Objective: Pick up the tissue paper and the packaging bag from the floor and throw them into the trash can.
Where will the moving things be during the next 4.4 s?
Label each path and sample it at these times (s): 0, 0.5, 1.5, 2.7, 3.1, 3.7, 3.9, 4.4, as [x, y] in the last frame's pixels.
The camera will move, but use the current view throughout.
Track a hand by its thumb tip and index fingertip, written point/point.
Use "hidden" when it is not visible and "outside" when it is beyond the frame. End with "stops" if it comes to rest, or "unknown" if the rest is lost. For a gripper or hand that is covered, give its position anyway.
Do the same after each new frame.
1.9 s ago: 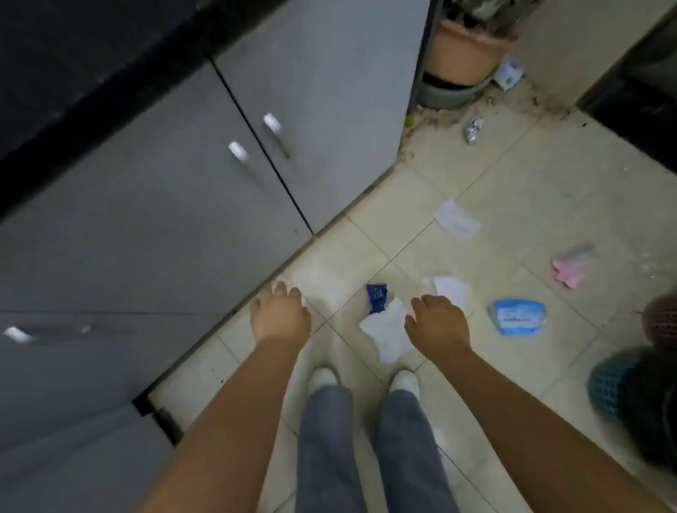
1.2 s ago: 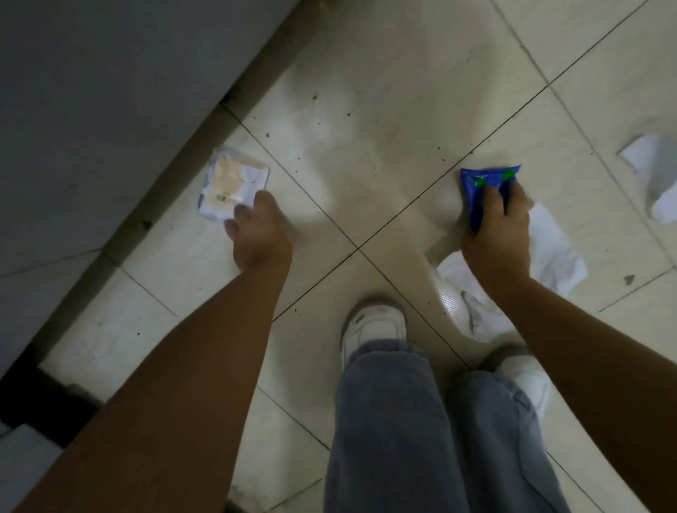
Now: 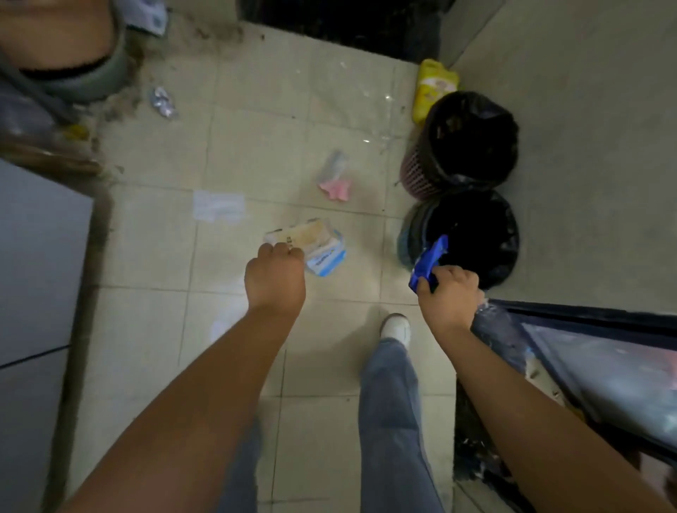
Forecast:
white and yellow packet: [303, 237] [440, 238] [435, 223] stops
dark blue wrapper: [428, 262] [506, 250] [434, 245] [434, 245] [434, 245] hidden hidden hidden
large white tissue: [234, 350] [234, 350] [234, 350] [226, 324] [262, 222] [502, 204] [496, 214] [486, 220]
small white tissue: [225, 323] [225, 323] [225, 323] [269, 284] [347, 231] [494, 261] [472, 265] [447, 251]
left hand: [286, 278]/[289, 265] [477, 244]/[474, 233] [262, 346]/[233, 334] [213, 343]/[215, 343] [278, 240]/[282, 238] [508, 201]/[496, 206] [478, 215]/[470, 219] [427, 205]/[423, 182]
right hand: [424, 278]/[432, 277] [517, 258]/[517, 254] [336, 280]/[337, 256] [263, 282]/[264, 281] [363, 223]/[358, 222] [546, 250]/[536, 252] [523, 251]/[513, 251] [476, 240]/[475, 235]

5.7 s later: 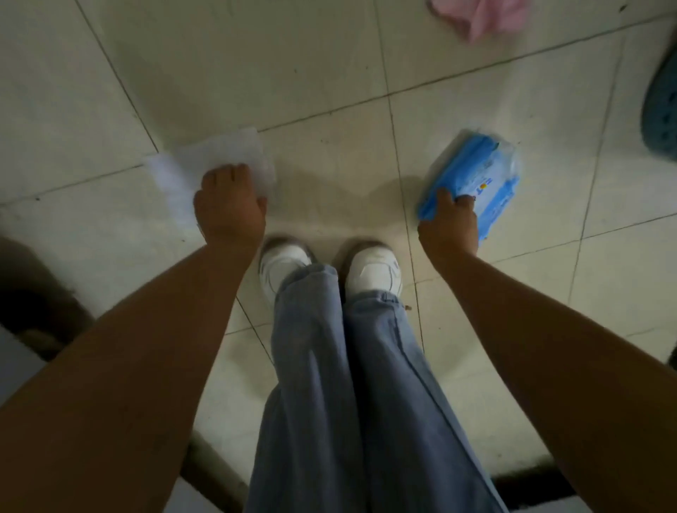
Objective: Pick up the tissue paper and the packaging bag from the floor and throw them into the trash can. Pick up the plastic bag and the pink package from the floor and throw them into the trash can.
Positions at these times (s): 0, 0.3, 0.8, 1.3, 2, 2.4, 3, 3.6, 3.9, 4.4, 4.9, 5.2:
thin flat white tissue: [206, 167] [209, 175] [491, 40] hidden hidden hidden hidden hidden hidden hidden hidden hidden
light blue wipes packaging bag: [473, 182] [466, 178] [537, 124] outside outside stops
pink package: [481, 15] [481, 15] [481, 15] [481, 15] [481, 15] [481, 15] [478, 12] [466, 15] outside hidden outside outside
left hand: [259, 197]/[233, 171] [250, 198]/[243, 199] [442, 9]/[398, 40] unknown
right hand: [430, 221]/[440, 194] [430, 211]/[434, 187] outside unknown

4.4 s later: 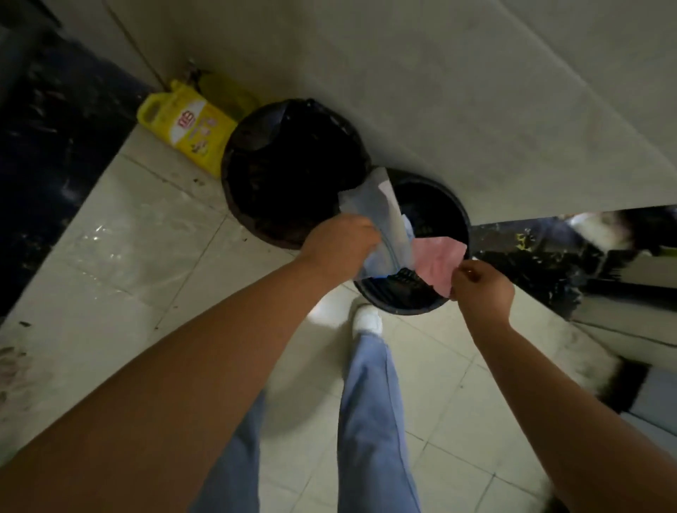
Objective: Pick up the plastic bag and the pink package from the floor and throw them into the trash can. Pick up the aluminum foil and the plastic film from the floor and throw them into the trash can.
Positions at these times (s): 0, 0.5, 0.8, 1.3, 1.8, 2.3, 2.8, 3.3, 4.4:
clear zip plastic bag: [378, 220] [378, 250] [371, 242] stops
pink package: [437, 261] [425, 262] [419, 251] stops
crumpled aluminum foil: [86, 471] [86, 471] [86, 471] [86, 471] [86, 471] [86, 471] [68, 480] [67, 467] [420, 279]
clear plastic film: [122, 241] [122, 241] [122, 241] [122, 241] [122, 241] [122, 241] [110, 348] [100, 368] [480, 239]
left hand: [364, 243]/[369, 238] [380, 274]/[381, 253] [296, 298]/[275, 271] [29, 418]/outside [65, 439]/[48, 437] [124, 429]/[109, 437] [84, 472]/[72, 486] [73, 480]/[68, 483] [418, 297]/[407, 288]
right hand: [462, 278]/[445, 277] [434, 274]/[432, 265] [370, 285]/[368, 260] [57, 347]/[48, 304] [82, 355]/[87, 335] [117, 362]/[113, 354] [99, 414]/[93, 410] [89, 399]/[78, 396] [558, 285]/[558, 304]

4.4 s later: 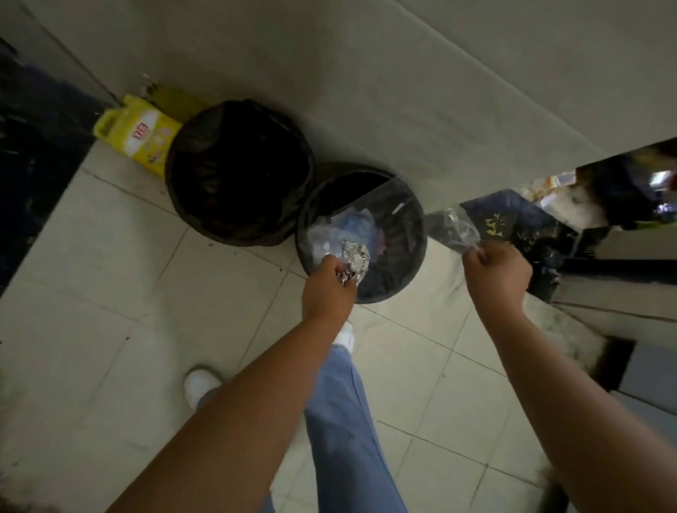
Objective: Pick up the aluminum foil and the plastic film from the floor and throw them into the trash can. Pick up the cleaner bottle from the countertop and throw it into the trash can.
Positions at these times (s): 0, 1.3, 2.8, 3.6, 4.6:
crumpled aluminum foil: [353, 260] [339, 243] hidden hidden hidden
clear plastic film: [413, 217] [382, 241] hidden hidden hidden
left hand: [347, 276]/[339, 269] [335, 254]/[334, 238] unknown
right hand: [477, 251]/[471, 268] [363, 272]/[359, 267] unknown

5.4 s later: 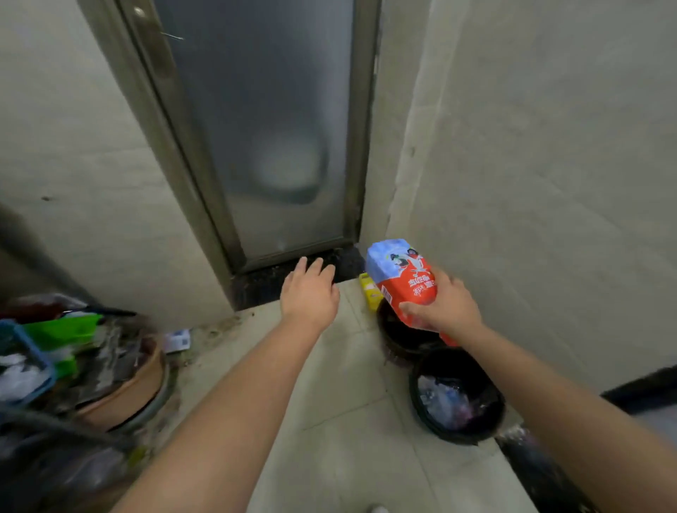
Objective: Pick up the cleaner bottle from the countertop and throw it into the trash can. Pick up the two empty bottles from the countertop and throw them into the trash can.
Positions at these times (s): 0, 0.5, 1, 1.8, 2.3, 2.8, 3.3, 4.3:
red and blue cleaner bottle: [405, 280] [430, 270] [413, 330] [407, 338] stops
left hand: [336, 280]/[331, 259] [380, 238]/[378, 230] [386, 322]/[381, 312] [347, 240]/[341, 229] [121, 274]/[84, 265] unknown
right hand: [398, 309]/[429, 272] [415, 261]/[443, 267] [404, 325]/[425, 326] [371, 247]/[372, 240] [169, 244]/[142, 221] unknown

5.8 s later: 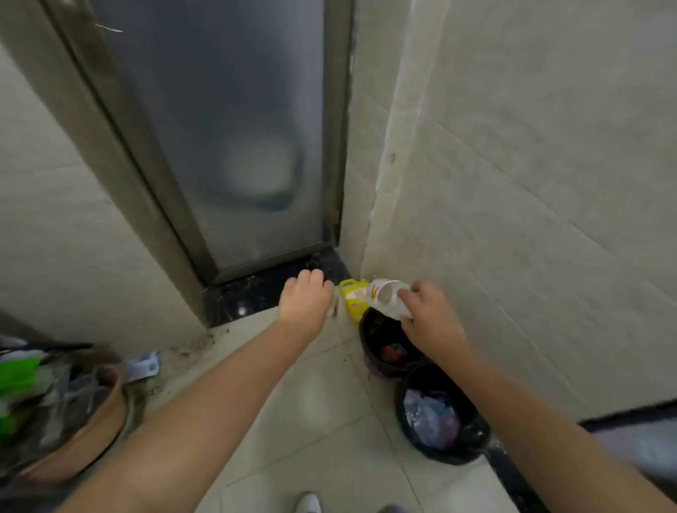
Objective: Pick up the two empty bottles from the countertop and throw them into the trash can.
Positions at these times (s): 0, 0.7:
clear bottle with pink cap: [332, 301] [391, 310]
clear bottle with white label: [388, 297] [409, 327]
left hand: [312, 301]/[322, 283] [391, 317]/[388, 308]
right hand: [416, 336]/[408, 319] [410, 333]/[416, 330]

